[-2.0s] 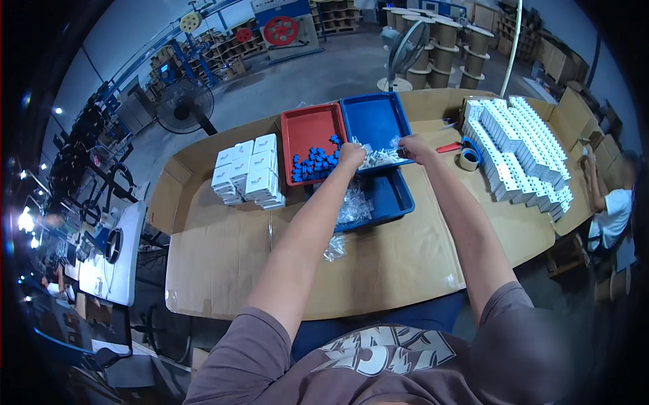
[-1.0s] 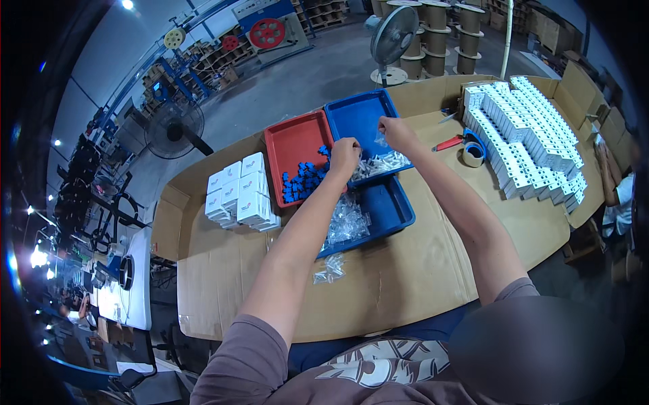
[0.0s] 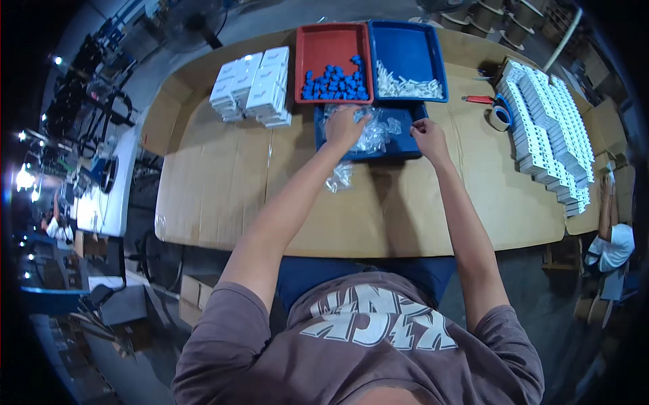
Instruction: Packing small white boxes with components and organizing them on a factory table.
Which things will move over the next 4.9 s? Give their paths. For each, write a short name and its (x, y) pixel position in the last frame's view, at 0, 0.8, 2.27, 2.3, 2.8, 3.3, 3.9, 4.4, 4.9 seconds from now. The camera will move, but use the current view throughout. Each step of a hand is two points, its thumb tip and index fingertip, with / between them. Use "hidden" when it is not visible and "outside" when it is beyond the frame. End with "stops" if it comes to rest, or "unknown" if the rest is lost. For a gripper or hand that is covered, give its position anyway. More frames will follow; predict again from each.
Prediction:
small clear parts bag: hidden (371, 177) (423, 113) (423, 109) (413, 79) (419, 73) (415, 69) (420, 75) (422, 76)
bunch of small clear parts bags: (340, 177) (342, 182) (388, 107) (389, 101) (383, 77) (398, 70) (391, 66) (393, 66) (393, 61)
left hand: (366, 120)/(358, 113) (346, 195)/(346, 187) (390, 96)/(382, 98) (391, 89)/(386, 92) (391, 72)/(389, 69) (392, 61)/(394, 58) stops
right hand: (407, 132)/(408, 132) (376, 172)/(375, 167) (421, 104)/(425, 108) (422, 97)/(426, 101) (410, 77)/(412, 78) (423, 65)/(417, 60) (421, 62)/(418, 58) (425, 68)/(422, 65) (427, 71)/(423, 68)

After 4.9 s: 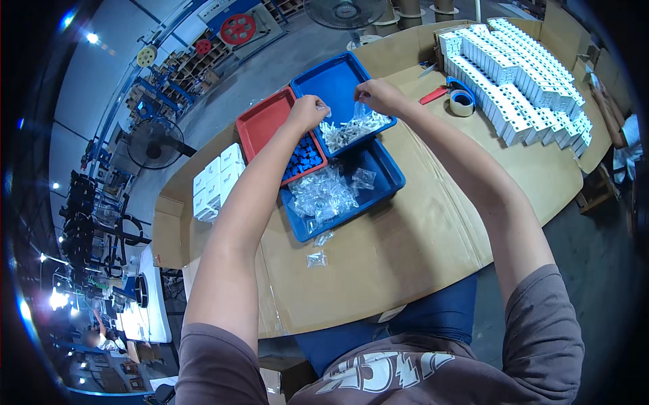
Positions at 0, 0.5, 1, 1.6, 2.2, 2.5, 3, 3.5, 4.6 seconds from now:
bunch of small clear parts bags: (326, 110) (326, 110) (335, 109) (336, 120) (330, 120) (341, 165) (321, 183) hidden hidden
small clear parts bag: (322, 239) (322, 239) (322, 239) (322, 239) (322, 239) (322, 239) (322, 239) (322, 239) (387, 232)
left hand: (325, 106)/(323, 108) (325, 110)/(319, 107) (330, 107)/(325, 108) (330, 112)/(327, 110) (326, 113)/(322, 112) (336, 159)/(337, 155) (324, 185)/(324, 183) outside (325, 263)/(322, 255)
right hand: (362, 101)/(358, 99) (364, 104)/(361, 101) (340, 111)/(345, 117) (342, 121)/(346, 129) (353, 126)/(352, 125) (363, 158)/(364, 151) (352, 172)/(354, 173) (343, 232)/(346, 227) (399, 215)/(392, 209)

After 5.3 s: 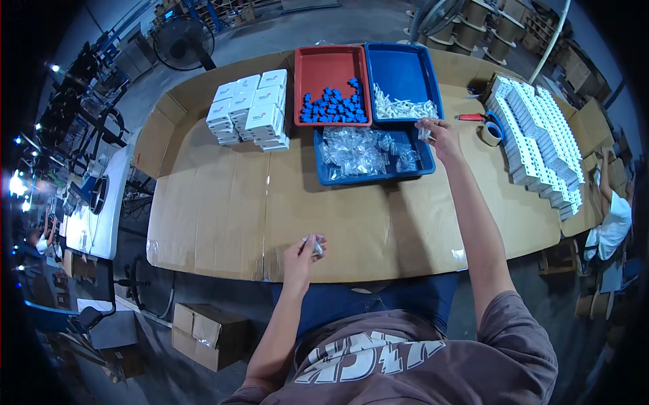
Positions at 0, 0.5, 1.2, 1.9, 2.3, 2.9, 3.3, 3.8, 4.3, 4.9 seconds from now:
small clear parts bag: (314, 246) (310, 248) (321, 251) (354, 153) (394, 84) (394, 84) (393, 77) hidden hidden hidden
small clear parts bag: (424, 131) (416, 105) (407, 85) (406, 158) hidden hidden hidden hidden hidden hidden
left hand: (311, 237)/(320, 237) (315, 242)/(316, 240) (312, 241)/(321, 240) (354, 145)/(357, 153) (391, 83)/(389, 74) (393, 76)/(395, 71) (392, 71)/(392, 67) (365, 161)/(363, 143) (442, 258)/(448, 244) (441, 257)/(442, 243)
right hand: (425, 119)/(421, 120) (404, 96)/(410, 97) (412, 83)/(405, 76) (403, 155)/(406, 149) (426, 216)/(428, 209) (433, 242)/(435, 238) (432, 241)/(433, 237) (438, 237)/(441, 231) (531, 178)/(535, 165) (538, 135)/(528, 105)

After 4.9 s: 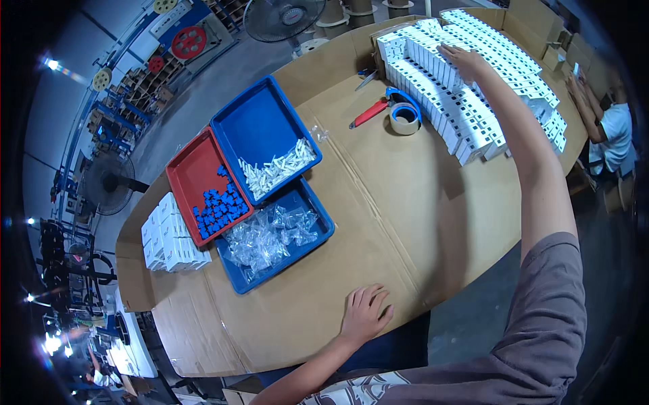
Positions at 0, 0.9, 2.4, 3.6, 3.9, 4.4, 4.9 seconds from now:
stack of small white boxes: hidden (449, 68) (349, 292) (309, 322) stops
white box base: hidden hidden (342, 274) (319, 307) (301, 344) (280, 353) (284, 343)
white box lid with logo: hidden hidden (335, 269) (320, 309) (301, 344) (280, 353) (270, 329)
left hand: (391, 306)/(386, 292) (389, 304)/(386, 291) (347, 280)/(317, 255) (310, 327)/(280, 278) (283, 321)/(319, 307) (264, 336)/(285, 325) (262, 337)/(281, 324)
right hand: (472, 74)/(438, 44) (470, 88)/(429, 57) (370, 286)/(351, 274) (337, 325)/(320, 283) (311, 366)/(289, 331) (288, 366)/(266, 342) (276, 336)/(267, 312)

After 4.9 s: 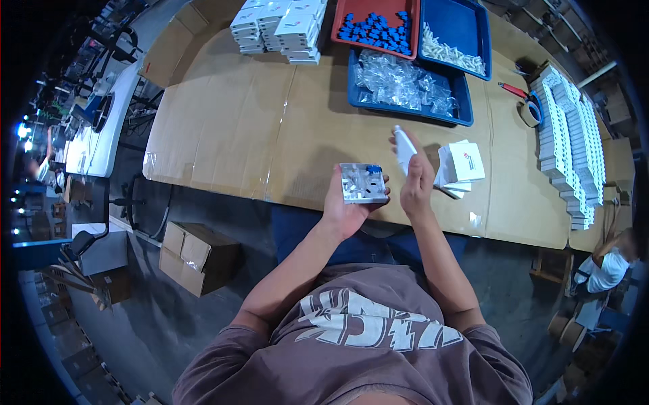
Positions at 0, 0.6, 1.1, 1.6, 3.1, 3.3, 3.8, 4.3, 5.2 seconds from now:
white box base: (362, 183) (355, 178) (333, 167) (334, 173) (331, 153) stops
white box lid with logo: (406, 150) (382, 152) stops
white box base: hidden hidden hidden hidden (415, 178) (381, 197) (368, 188) (358, 183) (339, 175)
white box lid with logo: hidden hidden hidden hidden (433, 175) (397, 192) (413, 150) (392, 160) (400, 158)
small blue connector: (373, 169) (369, 160) (376, 156) outside hidden hidden hidden hidden hidden
small blue connector: hidden hidden hidden hidden hidden hidden (380, 174) (367, 164) (391, 129)
small clear parts bag: (362, 188) (351, 180) (342, 173) (339, 173) (361, 127) stops
small clear parts bag: hidden hidden hidden hidden hidden hidden (368, 193) (363, 189) (347, 178)
left hand: (335, 164)/(370, 163) (362, 188)/(365, 155) (338, 175)/(332, 144) (320, 164)/(334, 147) (364, 153)/(368, 152) (370, 168)/(397, 175) (343, 171)/(378, 172) (364, 190)/(362, 158) (346, 183)/(339, 150)
right hand: (387, 164)/(393, 136) (365, 168)/(373, 166) (379, 158)/(382, 151) (352, 135)/(356, 129) (418, 209)/(423, 161) (376, 215)/(383, 172) (402, 172)/(408, 147) (383, 169)/(394, 155) (391, 139)/(399, 134)

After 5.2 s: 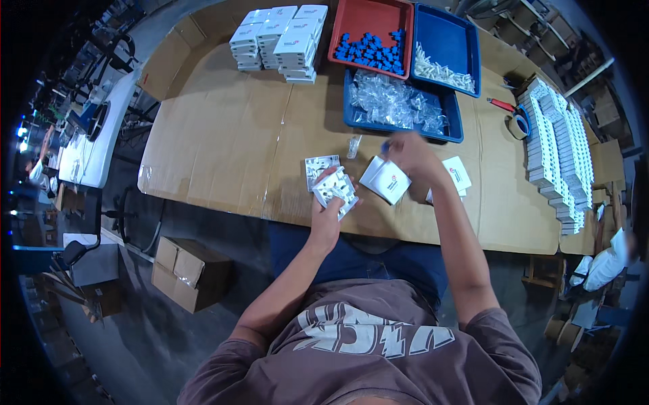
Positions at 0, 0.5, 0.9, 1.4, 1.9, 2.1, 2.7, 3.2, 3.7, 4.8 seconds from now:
white box base: (335, 192) (334, 194) (326, 195) (305, 169) stops
white box base: hidden hidden hidden (438, 183) (373, 210) (359, 210) (355, 210) (347, 204) (346, 199) (336, 207)
white box lid with logo: hidden hidden hidden (446, 179) (384, 205) (368, 206) (369, 180) (378, 190) (388, 182) (388, 182)
small blue connector: (385, 148) (383, 16) hidden hidden hidden hidden hidden hidden hidden hidden
small blue connector: hidden hidden hidden hidden hidden hidden (366, 201) (360, 188) (359, 182) hidden
small clear parts bag: (343, 195) (339, 200) (340, 147) stops
left hand: (342, 200)/(334, 168) (326, 187)/(336, 171) (321, 188)/(324, 173) (303, 166)/(289, 156) (364, 180)/(386, 186) (351, 184)/(374, 189) (333, 188)/(362, 189) (353, 213)/(354, 180) (353, 211)/(351, 179) (324, 197)/(336, 183)
right hand: (385, 157)/(392, 152) (342, 199)/(346, 194) (379, 154)/(384, 140) (445, 200)/(437, 160) (371, 229)/(379, 181) (355, 226)/(361, 186) (364, 201)/(366, 173) (365, 187)/(373, 179) (355, 189)/(356, 182) (343, 202)/(347, 198)

